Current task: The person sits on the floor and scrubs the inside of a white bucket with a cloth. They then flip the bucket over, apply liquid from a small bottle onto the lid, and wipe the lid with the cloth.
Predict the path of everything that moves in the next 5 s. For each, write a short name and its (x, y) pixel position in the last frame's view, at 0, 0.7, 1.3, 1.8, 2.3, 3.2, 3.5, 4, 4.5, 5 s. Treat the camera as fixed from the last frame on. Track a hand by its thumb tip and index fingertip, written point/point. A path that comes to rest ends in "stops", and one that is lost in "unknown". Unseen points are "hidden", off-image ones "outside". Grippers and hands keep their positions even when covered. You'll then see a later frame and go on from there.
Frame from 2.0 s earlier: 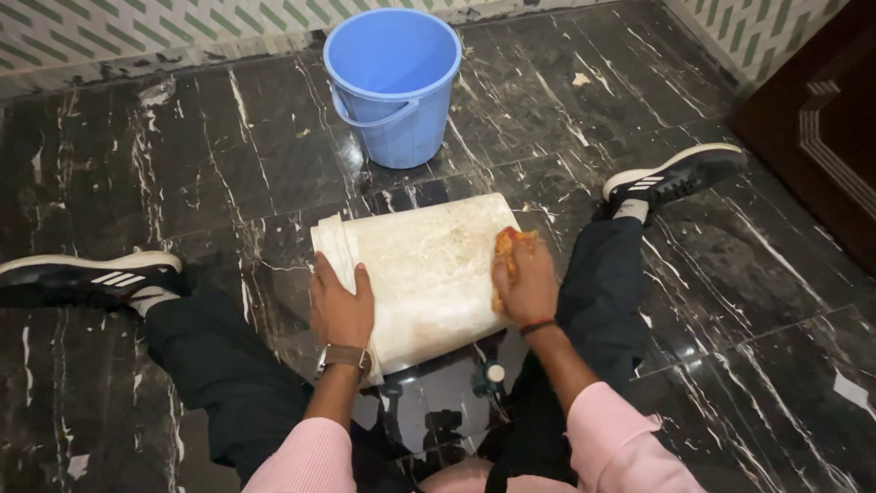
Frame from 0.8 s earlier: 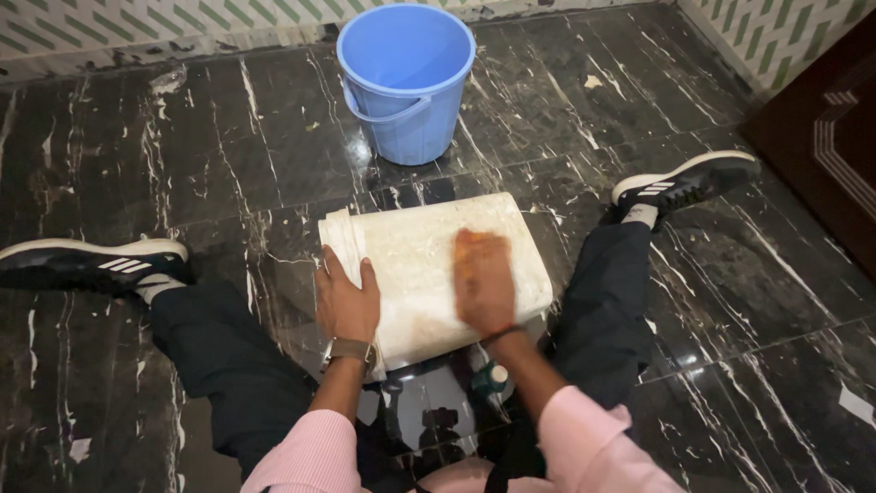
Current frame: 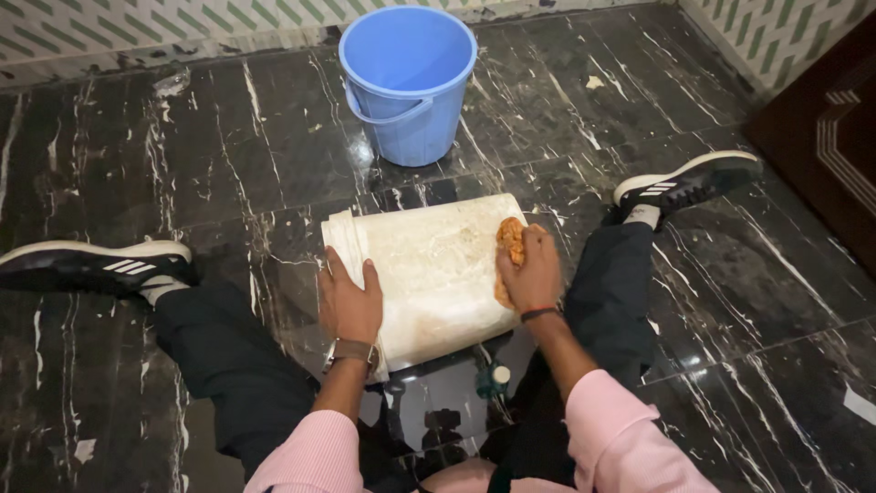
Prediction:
orange cloth: (511, 246) (458, 251) (445, 252) (464, 244) (461, 249) (500, 240) (387, 275) (526, 244) (404, 286) (404, 242)
right hand: (501, 251)/(521, 232) (452, 262)/(462, 229) (438, 268)/(448, 238) (458, 254)/(471, 234) (454, 263)/(467, 235) (492, 250)/(510, 232) (387, 304)/(386, 268) (518, 250)/(536, 237) (403, 312)/(402, 279) (403, 257)/(403, 230)

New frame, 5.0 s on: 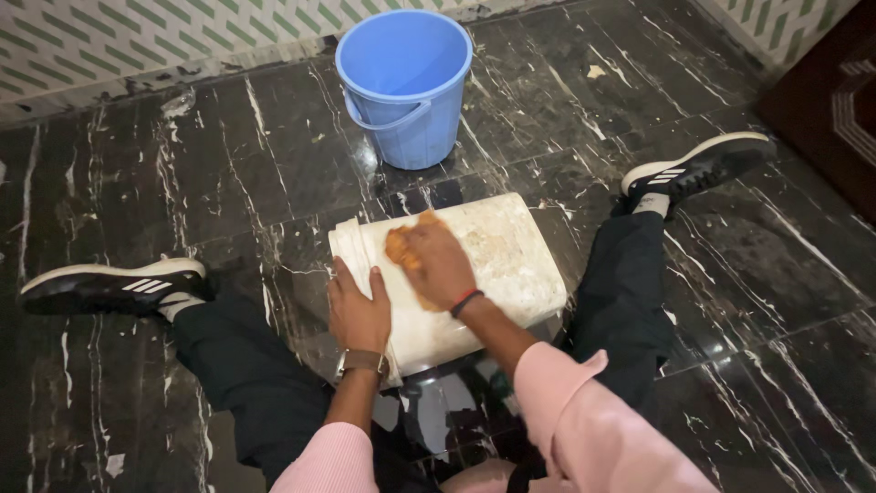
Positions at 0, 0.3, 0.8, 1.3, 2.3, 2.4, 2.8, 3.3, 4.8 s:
orange cloth: (407, 248) (512, 228) (450, 269) (462, 253) (383, 278) (383, 268) (396, 293) (466, 241) (514, 228)
right hand: (406, 262)/(405, 236) (507, 235)/(523, 219) (444, 290)/(446, 260) (459, 271)/(468, 245) (384, 297)/(383, 263) (381, 287)/(381, 257) (394, 318)/(391, 284) (464, 251)/(472, 232) (507, 233)/(526, 219)

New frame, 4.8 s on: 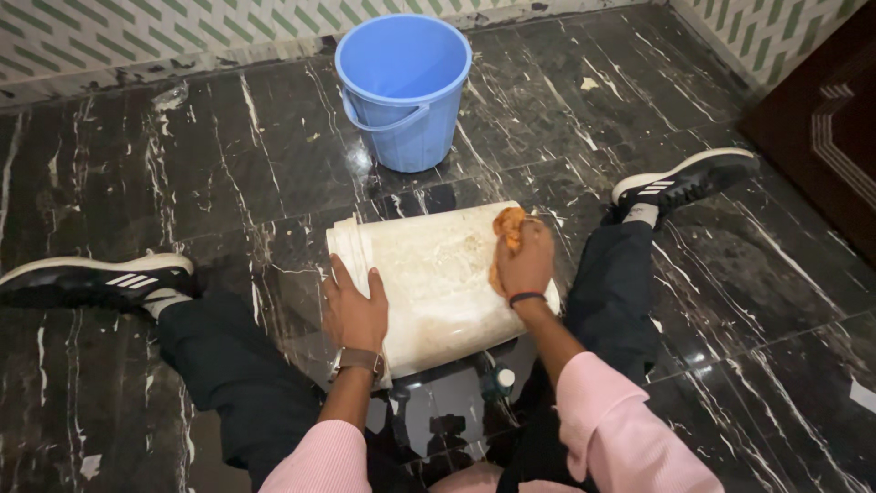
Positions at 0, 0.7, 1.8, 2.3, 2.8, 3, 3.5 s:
orange cloth: (509, 233) (460, 236) (444, 241) (490, 244) (422, 261) (504, 240) (445, 260)
right hand: (502, 237)/(521, 223) (461, 249)/(469, 227) (445, 255)/(450, 233) (488, 255)/(499, 232) (424, 277)/(426, 248) (499, 249)/(510, 233) (445, 274)/(452, 249)

